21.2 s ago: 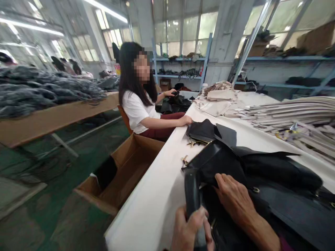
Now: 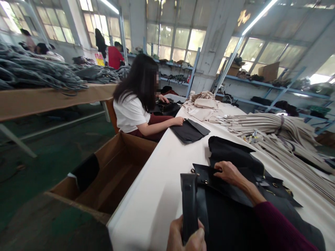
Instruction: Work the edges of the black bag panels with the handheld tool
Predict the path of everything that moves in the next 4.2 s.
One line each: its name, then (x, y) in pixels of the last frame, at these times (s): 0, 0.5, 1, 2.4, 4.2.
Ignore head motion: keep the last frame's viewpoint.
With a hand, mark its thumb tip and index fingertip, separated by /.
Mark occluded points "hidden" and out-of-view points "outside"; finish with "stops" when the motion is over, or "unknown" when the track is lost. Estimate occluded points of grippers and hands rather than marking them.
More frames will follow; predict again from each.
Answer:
black handheld edge tool: hidden hidden (172, 215) (183, 208) (175, 219)
black bag panel with gold hardware: (230, 187) (253, 152) (214, 179) (211, 181) hidden
right hand: (216, 173)/(218, 173) (288, 132)/(287, 142) (198, 191)/(195, 196) (197, 194)/(196, 201) unknown

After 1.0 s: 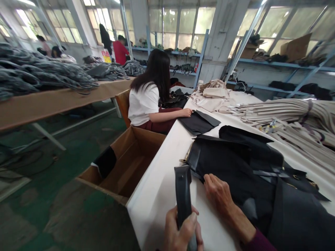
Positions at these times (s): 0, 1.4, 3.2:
black handheld edge tool: (184, 201) (195, 195) (187, 205)
left hand: (194, 210)/(194, 211) (201, 196)/(199, 200) (198, 213)/(198, 213)

